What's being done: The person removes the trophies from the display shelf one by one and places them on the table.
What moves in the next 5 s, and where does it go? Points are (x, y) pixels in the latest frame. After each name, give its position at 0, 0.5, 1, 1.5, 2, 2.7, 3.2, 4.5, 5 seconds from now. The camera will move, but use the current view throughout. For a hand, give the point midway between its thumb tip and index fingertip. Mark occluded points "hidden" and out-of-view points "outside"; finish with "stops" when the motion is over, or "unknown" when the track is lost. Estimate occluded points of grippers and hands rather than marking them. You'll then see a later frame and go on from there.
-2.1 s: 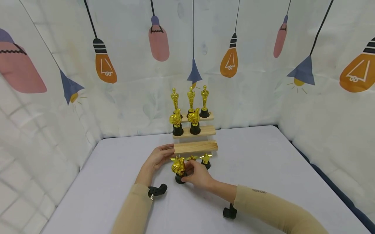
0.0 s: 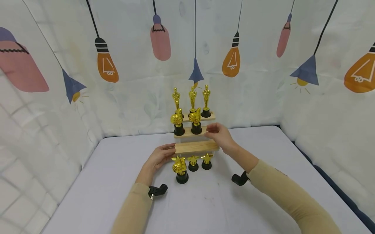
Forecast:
gold thumbs-up trophy: (196, 122) (196, 122) (196, 122) (195, 122) (195, 122) (196, 123) (197, 124) (198, 138) (199, 145)
right hand: (200, 131) (197, 126) (195, 124) (191, 125) (190, 125) (191, 126) (192, 127) (193, 143) (193, 149)

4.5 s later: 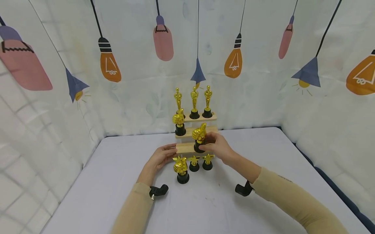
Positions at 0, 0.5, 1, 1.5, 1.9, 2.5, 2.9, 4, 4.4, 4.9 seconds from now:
gold thumbs-up trophy: (199, 138) (200, 145) (200, 153) (199, 160) (199, 164) (199, 168) stops
right hand: (194, 143) (195, 149) (194, 157) (194, 165) (194, 170) (195, 174) (194, 175) (197, 174) (201, 168) (203, 151)

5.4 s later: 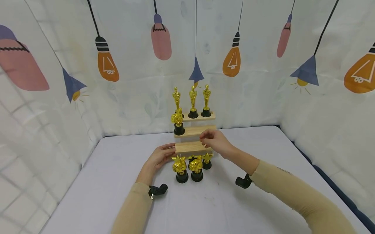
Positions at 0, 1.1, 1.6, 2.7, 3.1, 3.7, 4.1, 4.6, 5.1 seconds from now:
gold thumbs-up trophy: (178, 122) (178, 122) (178, 122) (178, 122) (179, 124) (184, 124) (187, 126) (192, 127) (199, 129)
right hand: (195, 140) (183, 127) (178, 124) (172, 126) (173, 128) (177, 128) (180, 129) (187, 130) (193, 133)

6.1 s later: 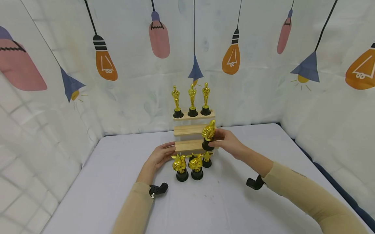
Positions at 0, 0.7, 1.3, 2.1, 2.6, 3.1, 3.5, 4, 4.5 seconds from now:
gold thumbs-up trophy: (209, 136) (215, 145) (216, 155) (212, 165) stops
right hand: (204, 140) (210, 149) (211, 159) (207, 169) (207, 170) (213, 161) (216, 149) (215, 138) (213, 128)

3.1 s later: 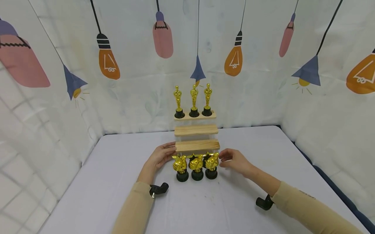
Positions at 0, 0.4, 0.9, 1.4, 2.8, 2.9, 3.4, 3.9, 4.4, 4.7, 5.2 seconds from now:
right hand: (214, 162) (217, 149) (216, 139) (215, 129) (206, 109) (205, 109) (204, 108) (202, 107) (201, 108) (201, 109) (202, 112)

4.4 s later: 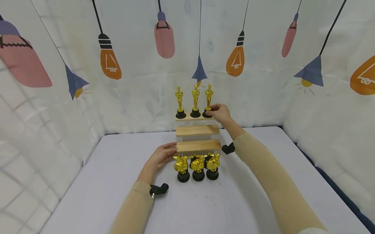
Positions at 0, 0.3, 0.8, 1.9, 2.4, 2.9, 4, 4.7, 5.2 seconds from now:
gold Oscar-style statuette: (209, 102) (208, 102) (208, 105) (207, 116) (208, 123) (207, 130) (197, 150) (191, 162) (188, 175)
right hand: (202, 109) (202, 110) (203, 112) (201, 125) (202, 133) (200, 141) (190, 161) (186, 173) (182, 184)

